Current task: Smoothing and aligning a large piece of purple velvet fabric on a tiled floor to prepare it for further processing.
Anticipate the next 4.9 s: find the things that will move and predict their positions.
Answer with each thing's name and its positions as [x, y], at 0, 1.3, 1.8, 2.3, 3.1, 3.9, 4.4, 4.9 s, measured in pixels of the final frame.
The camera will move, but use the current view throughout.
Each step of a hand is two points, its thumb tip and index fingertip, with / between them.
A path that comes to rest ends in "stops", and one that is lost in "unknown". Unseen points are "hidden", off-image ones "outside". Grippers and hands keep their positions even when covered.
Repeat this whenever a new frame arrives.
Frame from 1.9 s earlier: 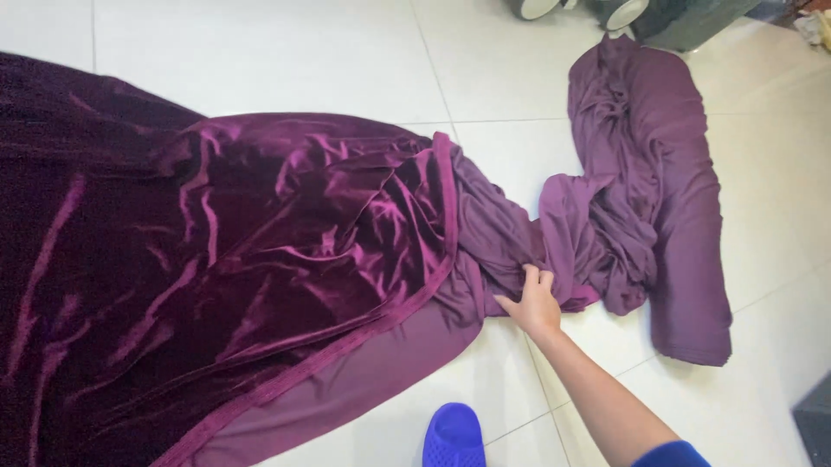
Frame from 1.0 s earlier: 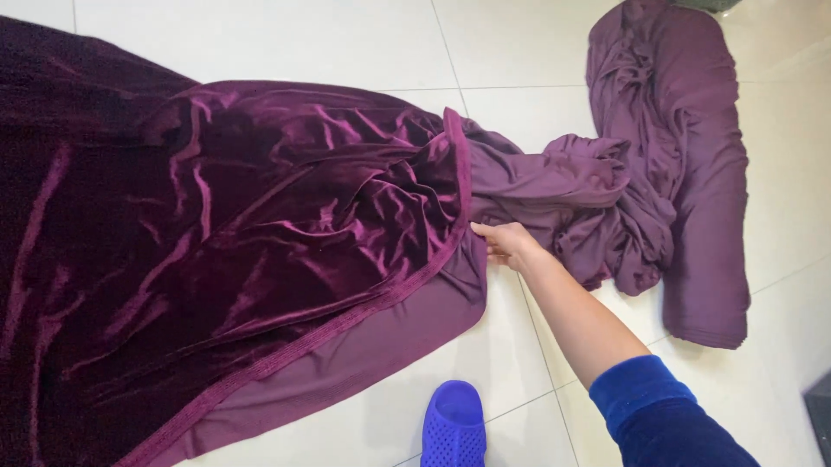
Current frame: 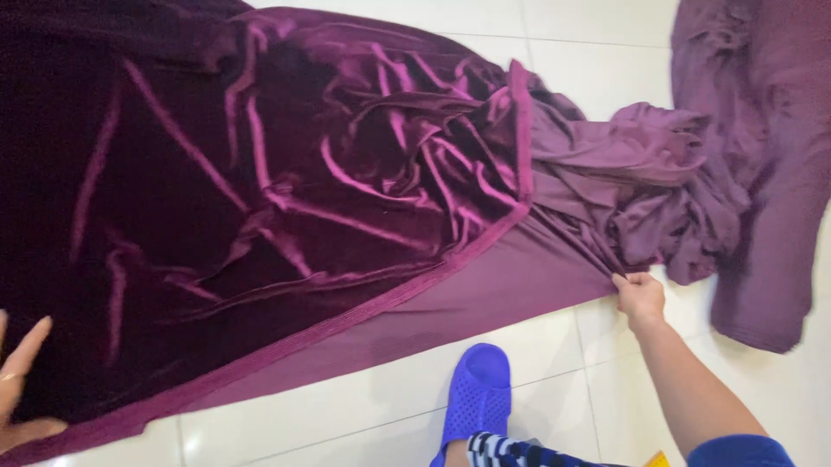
purple velvet fabric: [344, 182] [344, 207] [324, 233] [321, 223] [298, 239] stops
left hand: [60, 425]/[41, 320] [69, 402]/[59, 298] [46, 411]/[37, 305] [86, 429]/[78, 331] [131, 428]/[138, 410] [74, 395]/[78, 387] [110, 428]/[119, 412] [133, 423]/[139, 408]
right hand: [618, 278]/[621, 284] [617, 249]/[621, 247] [500, 175]/[509, 183] unknown

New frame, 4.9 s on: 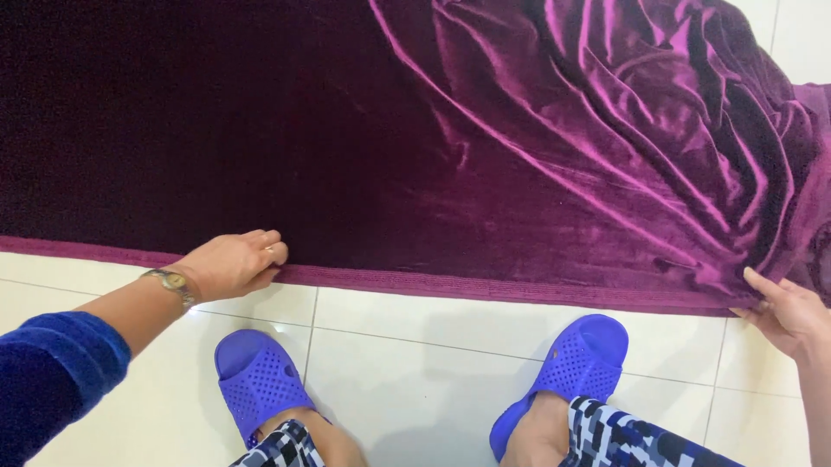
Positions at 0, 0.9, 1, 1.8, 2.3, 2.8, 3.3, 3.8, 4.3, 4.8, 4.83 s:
purple velvet fabric: [435, 156] [458, 145] [457, 147] [451, 146] [458, 151] [500, 134] [493, 142] [485, 144] [497, 144] stops
left hand: [269, 273]/[276, 263] [333, 273]/[340, 269] [334, 273]/[342, 267] [324, 281]/[325, 281] [366, 260]/[386, 251] [372, 243]/[401, 225] [415, 252]/[436, 244] [432, 245]/[461, 235] [452, 254]/[479, 250] [458, 238]/[497, 223] [458, 238]/[498, 223]
right hand: [752, 277]/[747, 276] [732, 297]/[731, 293] [736, 298]/[734, 293] [758, 300]/[758, 290] [741, 293]/[737, 285] [711, 284]/[722, 284] [709, 284]/[721, 285] [711, 285]/[722, 280] [719, 278]/[728, 283] [713, 281]/[723, 288] [713, 280]/[723, 288]

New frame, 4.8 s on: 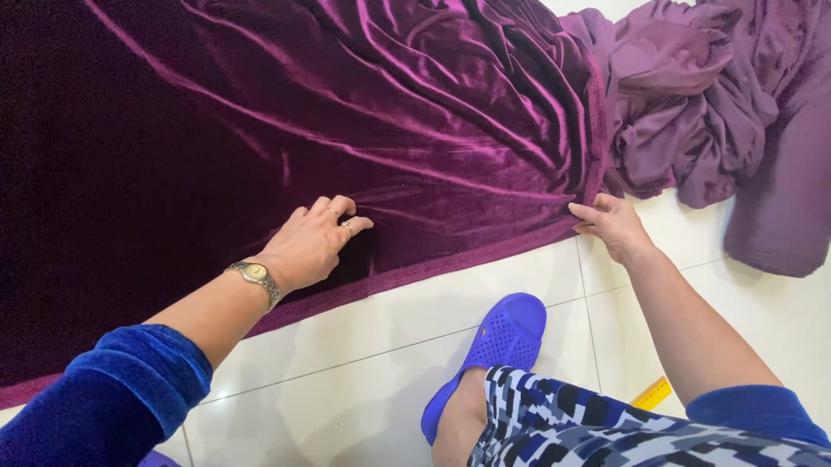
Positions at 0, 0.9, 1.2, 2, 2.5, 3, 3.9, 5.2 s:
purple velvet fabric: [331, 149] [279, 154] [220, 162] [244, 158] [270, 95] [307, 94] [405, 60] [409, 75]
left hand: [326, 254]/[360, 226] [281, 298]/[302, 261] [146, 319]/[138, 270] [7, 256]/outside [257, 214]/[279, 181] [305, 233]/[308, 231] [453, 196]/[446, 196] [467, 180]/[473, 137]
right hand: [566, 205]/[577, 208] [568, 212]/[594, 192] [488, 213]/[492, 187] [534, 205]/[533, 192] [638, 18]/[634, 17] [644, 13]/[637, 23] [626, 58]/[614, 69] [655, 43]/[651, 16]

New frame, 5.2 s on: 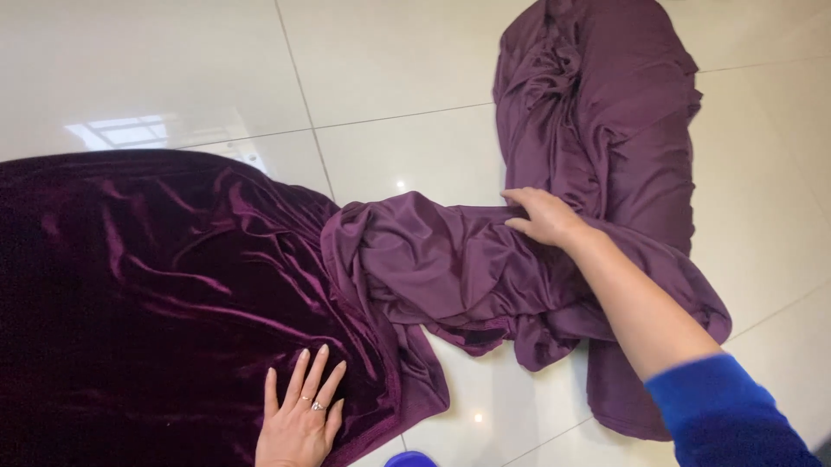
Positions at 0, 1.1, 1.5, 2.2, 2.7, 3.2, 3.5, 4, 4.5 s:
purple velvet fabric: [266, 305] [260, 300] [264, 298] [292, 294] [290, 296] [288, 295] [284, 292] stops
right hand: [516, 224]/[510, 197] [494, 244]/[495, 242] [659, 159]/[656, 160] [518, 281]/[518, 270] [504, 365]/[505, 361] [574, 200]/[571, 187] [601, 179]/[609, 158] [564, 156]/[564, 156] [497, 327]/[494, 300]

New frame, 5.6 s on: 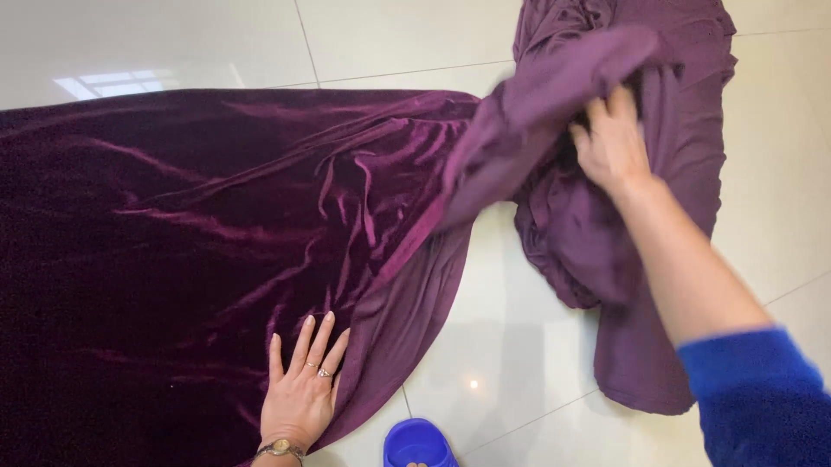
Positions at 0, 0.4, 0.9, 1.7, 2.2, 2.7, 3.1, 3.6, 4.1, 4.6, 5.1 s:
purple velvet fabric: [279, 253] [283, 254] [283, 256] [280, 257] [285, 257] [286, 248] [291, 252] [287, 249] [286, 246] [301, 252] [294, 239]
left hand: [333, 373]/[345, 328] [341, 374]/[348, 329] [344, 374]/[348, 330] [345, 375]/[347, 330] [343, 373]/[348, 328] [345, 367]/[347, 323] [348, 372]/[348, 326] [343, 373]/[342, 326] [348, 361]/[342, 318] stops
right hand: [577, 132]/[587, 88] [503, 246]/[500, 249] [488, 214]/[489, 229] [500, 204]/[487, 203] [524, 233]/[524, 228] [575, 324]/[564, 317] [547, 286]/[550, 293] [428, 154]/[408, 146] [571, 250]/[562, 240] [543, 204]/[543, 197] [552, 139]/[554, 128]

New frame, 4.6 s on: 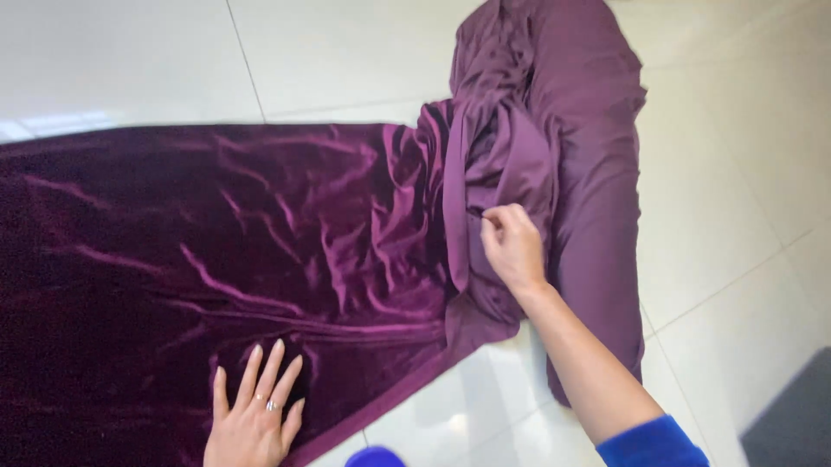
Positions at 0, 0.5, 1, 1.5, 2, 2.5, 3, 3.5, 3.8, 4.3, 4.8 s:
purple velvet fabric: [247, 285] [239, 272] [238, 273] [237, 266] [240, 269] [272, 270] [261, 280] [246, 301] [252, 296] [253, 294] [247, 287]
left hand: [301, 406]/[294, 359] [298, 403]/[295, 365] [297, 403]/[291, 363] [293, 398]/[291, 360] [293, 404]/[288, 358] [305, 394]/[300, 348] [304, 398]/[299, 354] [299, 411]/[301, 386] [317, 437]/[315, 420] [340, 427]/[337, 418] [339, 427]/[336, 413]
right hand: [488, 225]/[487, 218] [493, 164]/[494, 154] [505, 170]/[529, 168] [525, 160]/[530, 164] [538, 163]/[537, 164] [678, 228]/[678, 220] [533, 262]/[529, 258] [463, 365]/[455, 354] [451, 365]/[450, 360] [440, 364]/[444, 363] [446, 370]/[445, 361]

